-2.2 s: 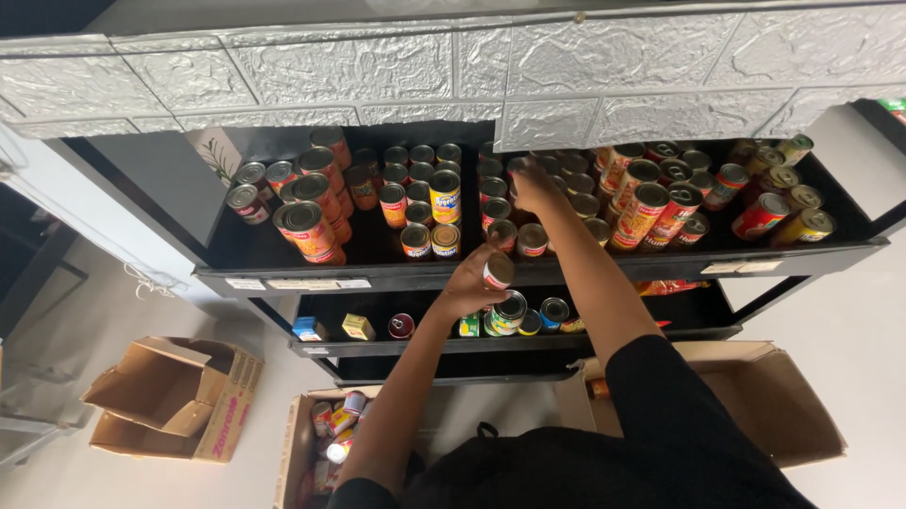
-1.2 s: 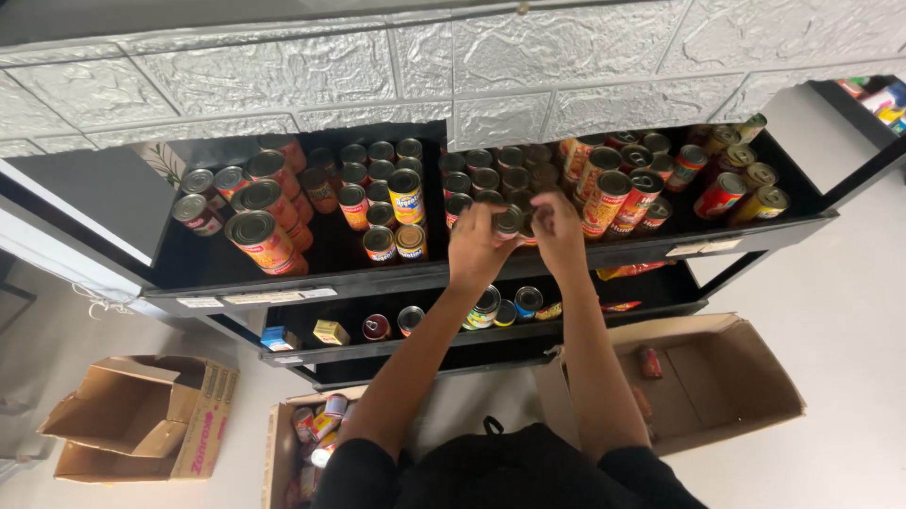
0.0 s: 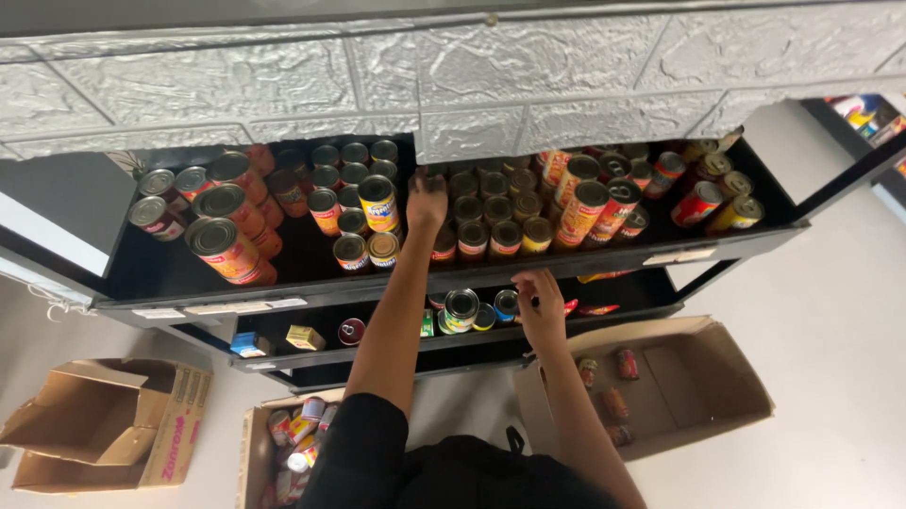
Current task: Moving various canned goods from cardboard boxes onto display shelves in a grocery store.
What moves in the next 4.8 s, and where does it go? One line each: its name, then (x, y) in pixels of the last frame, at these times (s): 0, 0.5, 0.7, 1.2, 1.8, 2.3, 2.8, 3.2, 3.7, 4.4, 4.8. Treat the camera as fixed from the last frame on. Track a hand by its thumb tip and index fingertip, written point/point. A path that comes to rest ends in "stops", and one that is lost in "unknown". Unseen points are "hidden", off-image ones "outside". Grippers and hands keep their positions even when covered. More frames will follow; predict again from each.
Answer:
small red-label can: (433, 188) (492, 217) stops
orange Argentina can with torn label: (559, 379) (559, 379) (559, 379) (559, 379) (559, 379) (559, 379) (559, 379) (559, 379) (559, 379) (573, 380) (607, 416)
orange Argentina can: hidden hidden (594, 454) (594, 454) (594, 454) (594, 454) (594, 454) (589, 436) (584, 415) (591, 429) (595, 438)
orange Argentina can: (619, 434) (619, 434) (619, 434) (619, 434) (619, 434) (619, 434) (619, 434) (625, 435) (599, 440) (598, 440) (632, 444)
left hand: (439, 176)/(422, 163) (442, 248)/(424, 219) (421, 254)/(413, 219) (446, 282)/(428, 255) (440, 284)/(436, 268) (564, 456)/(578, 441) (619, 458)/(626, 446) (613, 439)/(623, 421) (599, 413)/(595, 389) (600, 388)/(592, 363) (627, 400)/(620, 406)
right hand: (523, 291)/(517, 278) (531, 344)/(525, 332) (525, 372)/(520, 360) (520, 403)/(517, 396) (511, 426)/(507, 421) (581, 450)/(579, 439) (703, 467)/(696, 454) (649, 423)/(658, 419) (616, 421)/(621, 423) (611, 429)/(613, 426) (661, 402)/(654, 397)

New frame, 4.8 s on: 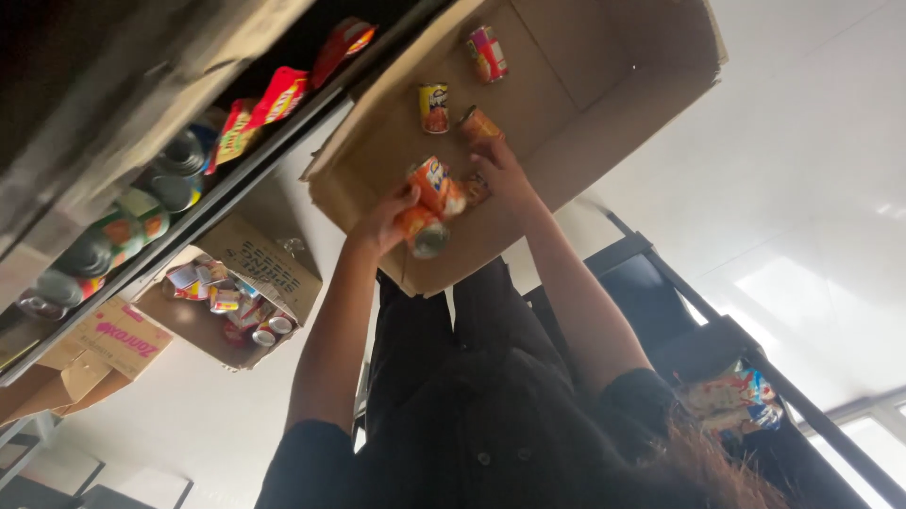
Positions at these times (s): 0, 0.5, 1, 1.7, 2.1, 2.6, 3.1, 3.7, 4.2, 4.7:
orange Argentina can with torn label: (437, 187) (386, 276) (199, 386) (90, 357) outside outside (11, 400) (171, 402) (183, 392) (292, 340)
orange Argentina can: (420, 230) (341, 323) (160, 404) outside outside outside outside (136, 387) (140, 388) (256, 314)
left hand: (417, 192)/(429, 185) (315, 313)/(319, 307) (78, 420)/(75, 403) outside outside outside outside (74, 404)/(121, 374) (85, 403)/(126, 371) (239, 321)/(231, 287)
right hand: (474, 158)/(474, 145) (358, 275)/(362, 255) (122, 434)/(123, 405) outside outside outside outside (116, 405)/(122, 396) (132, 393)/(144, 381) (255, 343)/(280, 317)

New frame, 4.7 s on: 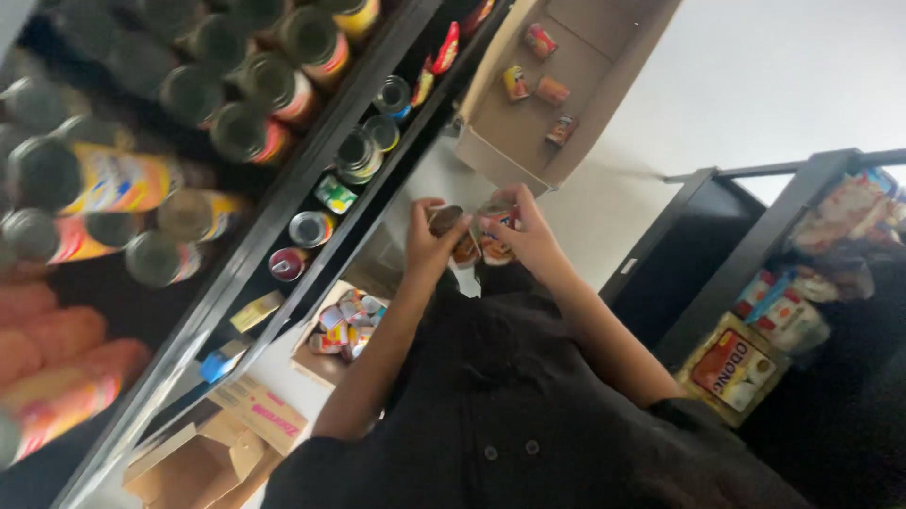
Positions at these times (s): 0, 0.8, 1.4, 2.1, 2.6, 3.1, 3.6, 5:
pink-label can: (539, 41) (539, 41) (521, 39) (489, 134) (507, 149) (474, 252) (261, 325) (137, 313)
peach-orange can with red logo: (552, 91) (552, 91) (552, 91) (546, 101) (583, 96) (538, 206) (364, 333) (82, 433)
orange Argentina can with torn label: (497, 235) (576, 154) (620, 109) stops
orange Argentina can: (454, 235) (576, 79) (607, 82) stops
orange Argentina can: (562, 131) (562, 131) (551, 135) (597, 131) stops
left hand: (462, 217)/(442, 203) (538, 112)/(545, 98) (552, 31)/(581, 10) (523, 118)/(506, 101) (537, 104)/(534, 115) (481, 252)/(450, 245) (247, 399)/(176, 420) (229, 338)/(130, 357)
right hand: (484, 222)/(497, 198) (566, 134)/(560, 116) (555, 143)/(563, 112) (556, 109)/(570, 85) (603, 91)/(610, 78) (578, 181)/(543, 174) (337, 295)/(332, 307) (144, 324)/(58, 324)

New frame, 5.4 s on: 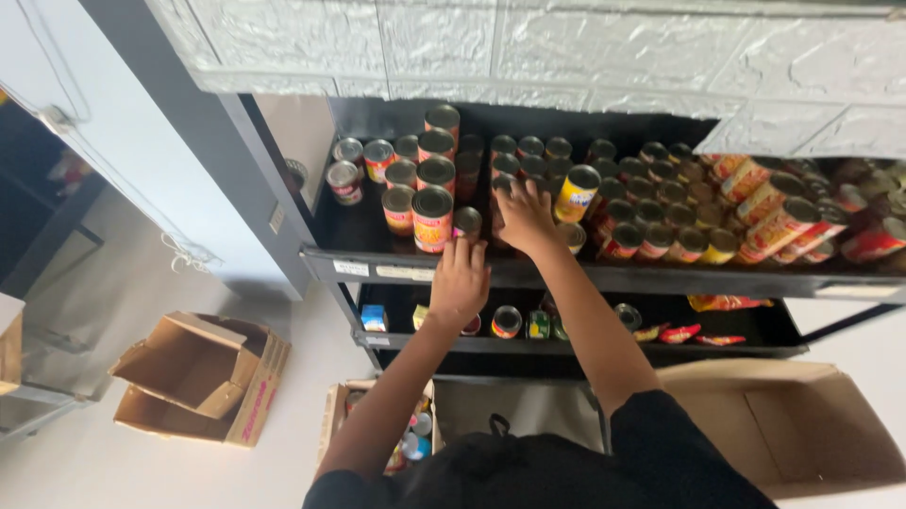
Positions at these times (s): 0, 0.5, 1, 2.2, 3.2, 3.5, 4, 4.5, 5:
pink-label can: (467, 226) (462, 229) (462, 226) (555, 293) stops
peach-orange can with red logo: (503, 222) (603, 280) stops
orange Argentina can with torn label: (733, 466) (733, 466) (733, 466) (733, 466) (733, 466) (733, 466) (773, 490) outside (881, 500)
orange Argentina can: (736, 435) (736, 435) (736, 435) (736, 435) (736, 435) (736, 435) (771, 471) (705, 470) (769, 480)
orange Argentina can: (682, 496) (682, 496) (682, 496) (682, 496) (682, 496) (682, 496) (679, 489) (768, 502) outside
left hand: (489, 271)/(482, 239) (484, 272)/(469, 246) (487, 271)/(472, 249) (498, 297)/(498, 258) (687, 502)/(701, 494) (753, 498)/(766, 482) (765, 493)/(787, 462) (708, 472)/(712, 459) (774, 453)/(758, 451)
right hand: (502, 225)/(494, 184) (468, 170)/(460, 159) (470, 174)/(465, 169) (538, 224)/(530, 231) outside (725, 501)/outside (711, 496)/(726, 478) (835, 508)/(834, 495) outside/(858, 485)

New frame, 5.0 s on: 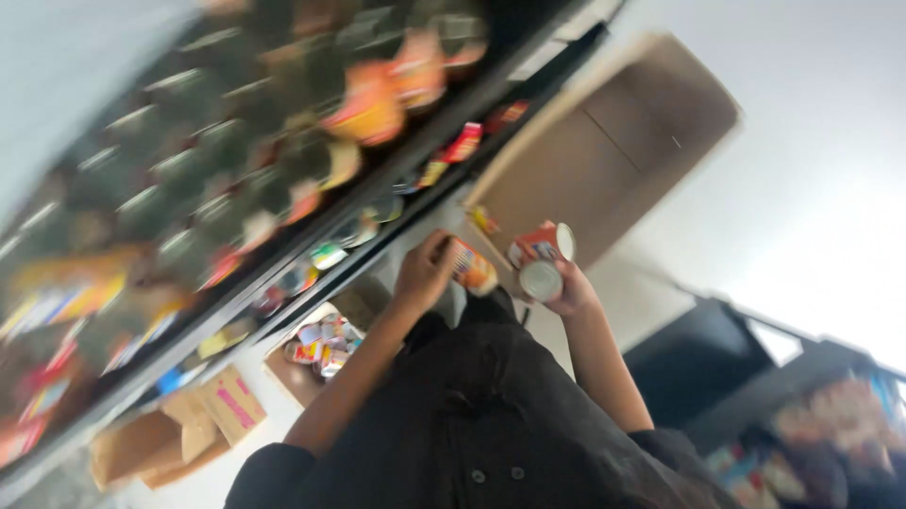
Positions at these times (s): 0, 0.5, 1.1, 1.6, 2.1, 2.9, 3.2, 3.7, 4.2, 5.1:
orange Argentina can with torn label: (542, 245) (349, 304) (236, 279) (161, 272) (167, 271) (155, 354) (177, 370) (230, 384) (214, 383) (174, 366)
orange Argentina can: (470, 267) (330, 312) (97, 272) outside hidden hidden hidden hidden hidden hidden
orange Argentina can: (541, 279) (388, 342) (294, 326) (239, 310) (237, 304) (119, 270) (122, 322) (174, 364) (155, 367) (109, 352)
left hand: (455, 245)/(454, 241) (240, 437)/(209, 390) outside outside outside (30, 450)/outside (60, 446)/(11, 412) (119, 459)/(115, 420) (92, 467)/(83, 426) (35, 458)/(35, 416)
right hand: (562, 262)/(537, 225) (317, 369)/(282, 329) (177, 342)/(173, 329) (74, 344)/(81, 317) (79, 334)/(86, 306) (37, 381)/(15, 338) (47, 418)/(36, 384) outside outside outside

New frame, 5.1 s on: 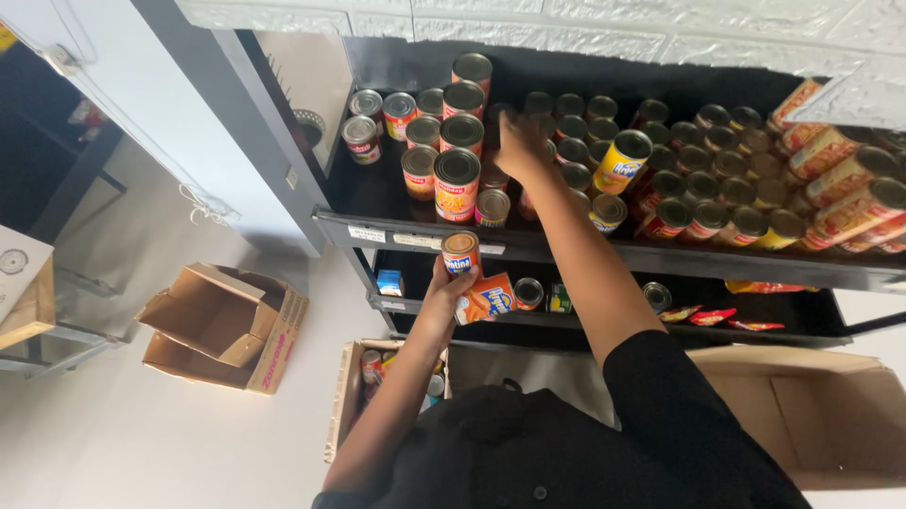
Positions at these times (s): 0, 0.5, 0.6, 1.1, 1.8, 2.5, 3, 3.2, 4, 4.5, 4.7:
orange Argentina can with torn label: (486, 298) (484, 298) (486, 299) (479, 290) (496, 269) (482, 272) (484, 284) (487, 289) (469, 285) (481, 287) (471, 284)
orange Argentina can: (460, 256) (458, 254) (459, 256) (455, 246) (528, 94) hidden hidden hidden hidden hidden hidden
left hand: (474, 267)/(464, 248) (472, 268)/(462, 249) (474, 267)/(463, 246) (466, 261)/(456, 240) (488, 243)/(484, 228) (472, 246)/(473, 243) (468, 263)/(476, 263) (469, 267)/(477, 271) (452, 262)/(457, 266) (465, 265)/(471, 270) (454, 263)/(460, 265)
right hand: (492, 153)/(503, 109) (502, 129)/(510, 102) (502, 121)/(508, 97) (491, 131)/(506, 113) (525, 107)/(542, 69) (509, 91)/(502, 79) (516, 208)/(553, 172) (517, 204)/(546, 181) (503, 91)/(504, 81) (509, 97)/(506, 87) (508, 138)/(517, 123)

